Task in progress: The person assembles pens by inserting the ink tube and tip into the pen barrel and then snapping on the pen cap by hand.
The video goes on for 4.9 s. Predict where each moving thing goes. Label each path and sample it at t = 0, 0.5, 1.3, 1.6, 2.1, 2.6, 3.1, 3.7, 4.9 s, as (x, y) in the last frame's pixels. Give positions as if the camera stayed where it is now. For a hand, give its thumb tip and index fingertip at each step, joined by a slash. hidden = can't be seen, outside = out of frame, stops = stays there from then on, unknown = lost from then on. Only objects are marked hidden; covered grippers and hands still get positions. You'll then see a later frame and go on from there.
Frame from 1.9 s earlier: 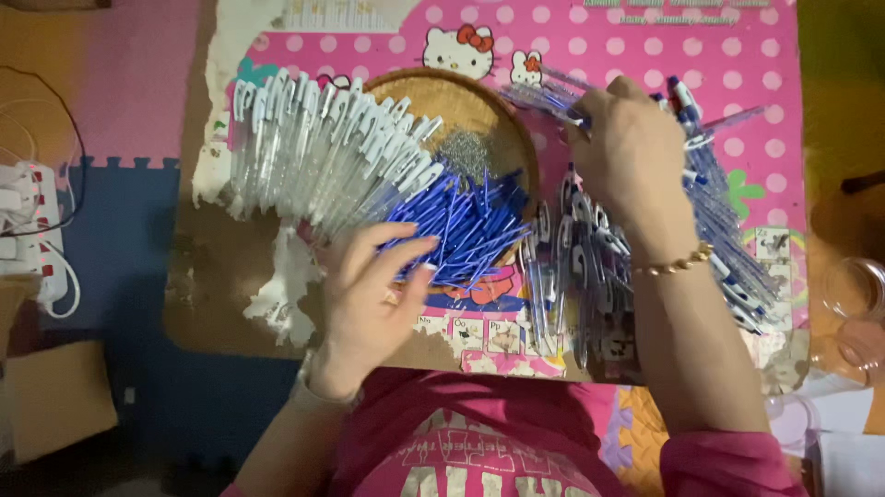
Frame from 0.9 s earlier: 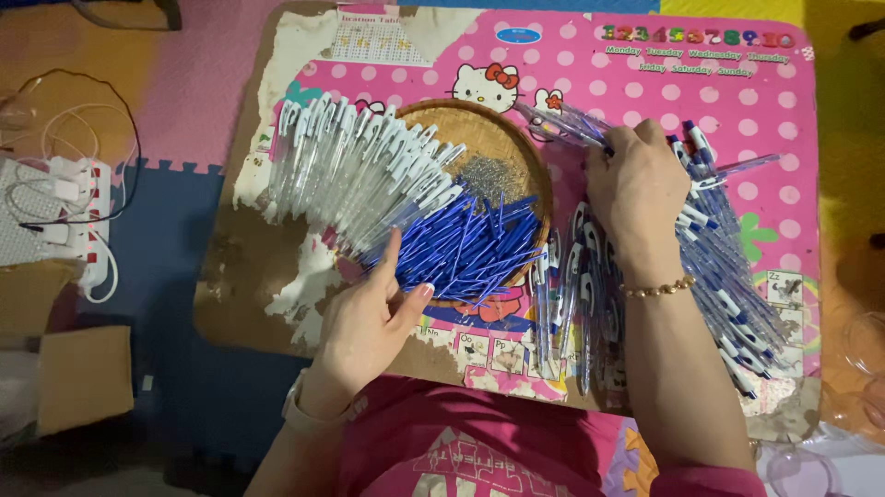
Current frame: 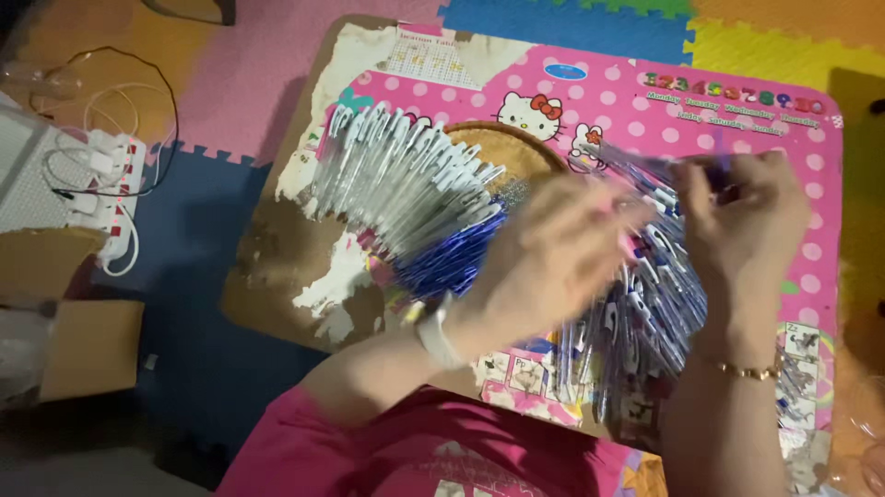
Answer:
clear pen barrel with white clip: (678, 168) (571, 193) (556, 210) (558, 216) (556, 215) (557, 217) (557, 217) (554, 218) (544, 200)
thin blue ink tube: (722, 168) (704, 182) (630, 200) (620, 201) (632, 208) (626, 212) (623, 210) (625, 219) (648, 195)
left hand: (629, 246)/(651, 212) (568, 217)/(575, 188) (555, 220)/(559, 188) (558, 224)/(561, 193) (555, 220)/(559, 194) (560, 224)/(563, 197) (561, 226)/(563, 198) (559, 225)/(549, 207) (545, 210)/(545, 184)
right hand: (687, 164)/(690, 177) (705, 160)/(623, 160) (589, 200)/(594, 194) (586, 208)/(593, 201) (578, 206)/(594, 204) (583, 205)/(595, 204) (581, 210)/(591, 204) (577, 206)/(596, 210) (624, 182)/(595, 169)

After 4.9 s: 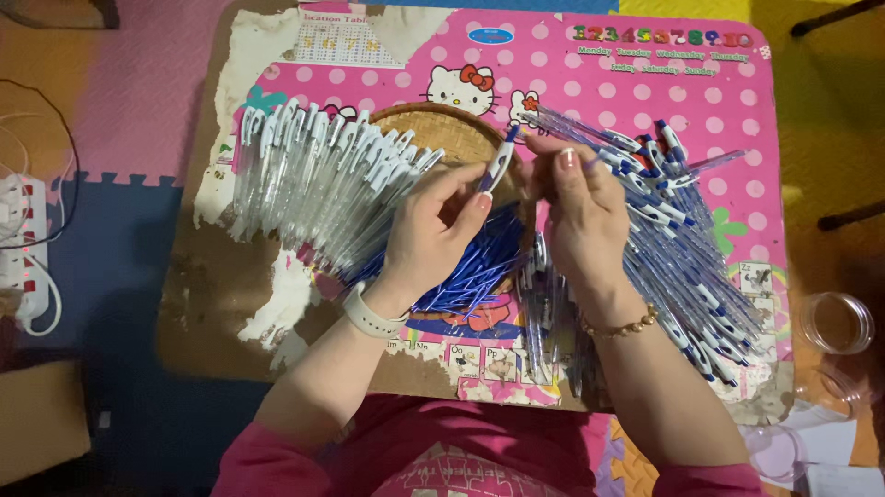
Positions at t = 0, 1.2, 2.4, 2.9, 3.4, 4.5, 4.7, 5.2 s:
clear pen barrel with white clip: (485, 185) (472, 181) (390, 161) (434, 157) (424, 169) hidden hidden hidden
thin blue ink tube: (590, 164) (559, 164) (582, 151) (591, 146) (580, 166) (579, 172) (656, 133) (628, 151)
thin blue ink tube: hidden hidden (512, 161) (517, 159) (497, 193) hidden hidden hidden
dark blue pen plunger: hidden (531, 211) (554, 195) (564, 192) (540, 220) hidden hidden hidden
left hand: (488, 196)/(483, 167) (487, 186)/(496, 175) (403, 170)/(411, 160) (448, 168)/(427, 176) (425, 181)/(426, 153) (320, 194)/(331, 157) (329, 192)/(331, 157) (497, 210)/(505, 181)
right hand: (563, 155)/(533, 144) (536, 169)/(510, 162) (560, 158)/(558, 158) (571, 155)/(564, 157) (537, 181)/(532, 184) (537, 170)/(531, 185) (620, 131)/(610, 127) (577, 174)/(604, 168)

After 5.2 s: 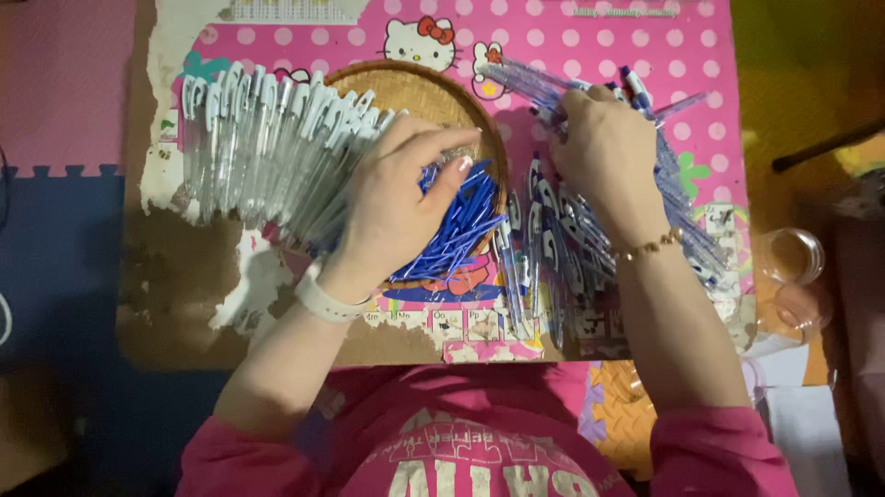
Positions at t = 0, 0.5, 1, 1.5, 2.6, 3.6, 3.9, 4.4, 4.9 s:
clear pen barrel with white clip: hidden (472, 156) (463, 159) (472, 171) stops
thin blue ink tube: (596, 95) (569, 116) (542, 137) (535, 137) (530, 144) (534, 148) (540, 153) (545, 167) (563, 123)
left hand: (468, 166)/(474, 134) (470, 177)/(467, 127) (469, 183)/(452, 123) (481, 198)/(465, 133) (481, 199)/(463, 136) (480, 202)/(467, 135) (481, 201)/(466, 139) (479, 197)/(464, 141) (464, 187)/(474, 149)
right hand: (546, 127)/(572, 119) (521, 109)/(500, 107) (508, 140)/(511, 131) (504, 146)/(509, 137) (498, 155)/(515, 146) (503, 154)/(523, 150) (497, 154)/(524, 152) (491, 156)/(523, 164) (540, 110)/(502, 113)

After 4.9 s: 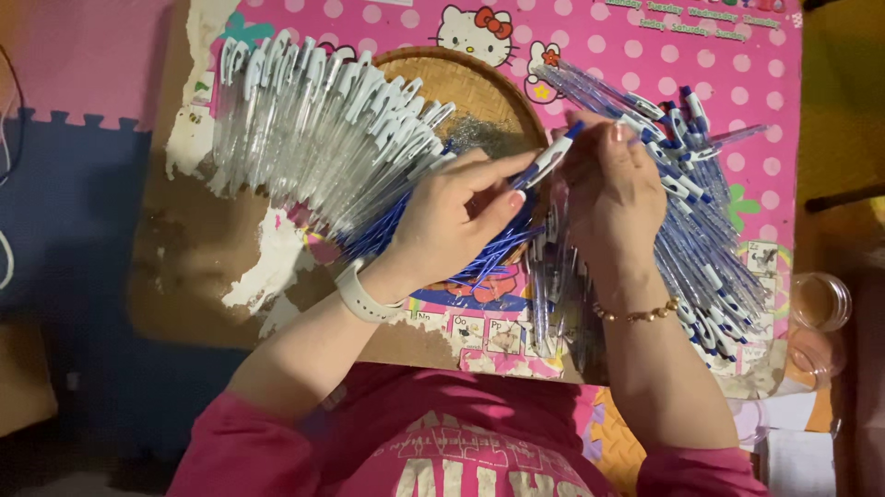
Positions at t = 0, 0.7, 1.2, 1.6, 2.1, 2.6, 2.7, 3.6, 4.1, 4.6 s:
clear pen barrel with white clip: (523, 182) (485, 173) (531, 152) (494, 137) (362, 125) (479, 132) (477, 128) hidden hidden hidden
thin blue ink tube: (636, 139) (663, 117) (588, 137) (615, 140) (608, 137) (606, 132) (595, 138) hidden hidden hidden
dark blue pen plunger: hidden (604, 128) (559, 164) (601, 139) (594, 138) (595, 140) (588, 141) hidden hidden hidden
left hand: (518, 194)/(534, 154) (477, 175)/(497, 160) (586, 128)/(564, 152) (493, 114)/(505, 109) (359, 128)/(377, 113) (485, 98)/(468, 141) (484, 96)/(476, 123) (317, 139)/(332, 113) (309, 122)/(314, 94) (333, 129)/(339, 106)
right hand: (614, 122)/(569, 120) (633, 118)/(620, 115) (569, 138)/(576, 153) (573, 135)/(583, 135) (574, 132)/(564, 128) (581, 136)/(577, 123) (576, 139)/(570, 122) (484, 236)/(460, 211) (652, 103)/(638, 109) (617, 135)/(629, 140)

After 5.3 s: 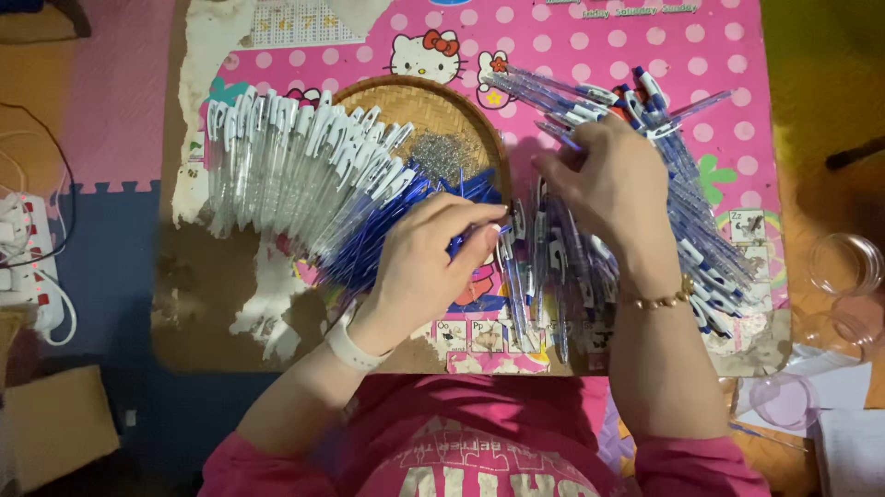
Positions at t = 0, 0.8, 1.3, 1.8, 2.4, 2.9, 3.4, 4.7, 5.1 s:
clear pen barrel with white clip: (574, 142) (475, 186) (466, 173) (472, 178) (469, 178) (456, 167) (456, 161) (455, 162) (456, 168)
thin blue ink tube: hidden (569, 154) (531, 208) (533, 208) (522, 222) (552, 168) outside (553, 106) (600, 104)
left hand: (494, 229)/(504, 212) (481, 186)/(487, 140) (469, 178)/(479, 134) (473, 181)/(486, 139) (479, 184)/(487, 158) (457, 166)/(457, 141) (453, 171)/(455, 146) (458, 174)/(459, 150) (445, 181)/(449, 174)
right hand: (536, 166)/(570, 173) (622, 114)/(539, 140) (480, 185)/(486, 181) (488, 177)/(490, 181) (476, 181)/(476, 188) (531, 149)/(503, 161) outside (520, 107)/(499, 114) (586, 84)/(544, 97)

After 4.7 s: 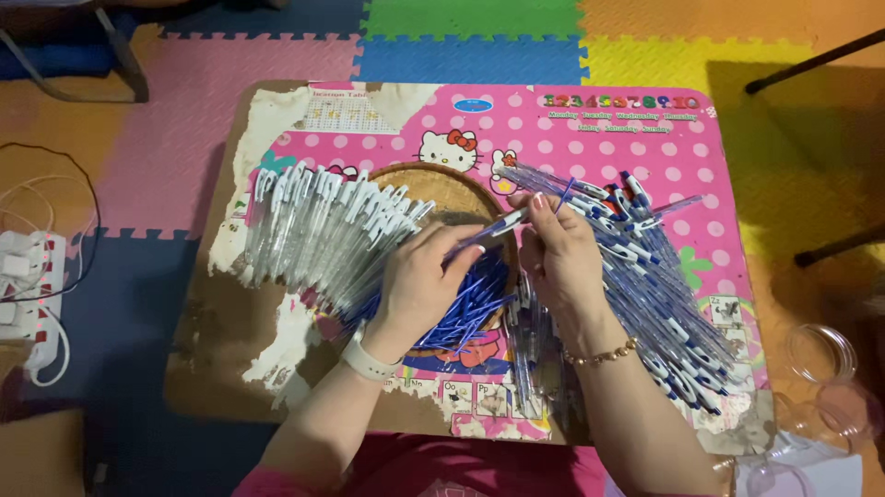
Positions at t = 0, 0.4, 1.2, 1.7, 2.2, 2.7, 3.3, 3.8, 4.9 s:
clear pen barrel with white clip: (477, 239) (479, 244) (451, 228) (419, 229) (431, 205) (417, 202) (451, 199) (449, 199) (436, 237)
thin blue ink tube: (560, 202) (598, 203) (534, 212) (557, 204) (549, 197) (542, 199) (535, 203) (546, 199) (537, 195)
thin blue ink tube: hidden hidden hidden (487, 224) (497, 200) (495, 210) (486, 217) (504, 220) hidden
dark blue pen plunger: hidden (549, 213) (537, 213) (529, 213) hidden hidden hidden hidden hidden
left hand: (480, 250)/(482, 230) (469, 254)/(471, 249) (457, 225)/(468, 221) (414, 239)/(418, 225) (420, 216)/(422, 206) (407, 220)/(408, 208) (445, 211)/(439, 206) (445, 212)/(433, 207) (434, 254)/(429, 238)
right hand: (534, 200)/(515, 203) (587, 187)/(552, 194) (512, 214)/(495, 223) (519, 211)/(516, 216) (530, 205)/(523, 204) (529, 206)/(522, 202) (524, 214)/(520, 208) (539, 212)/(538, 204) (540, 220)/(541, 217)

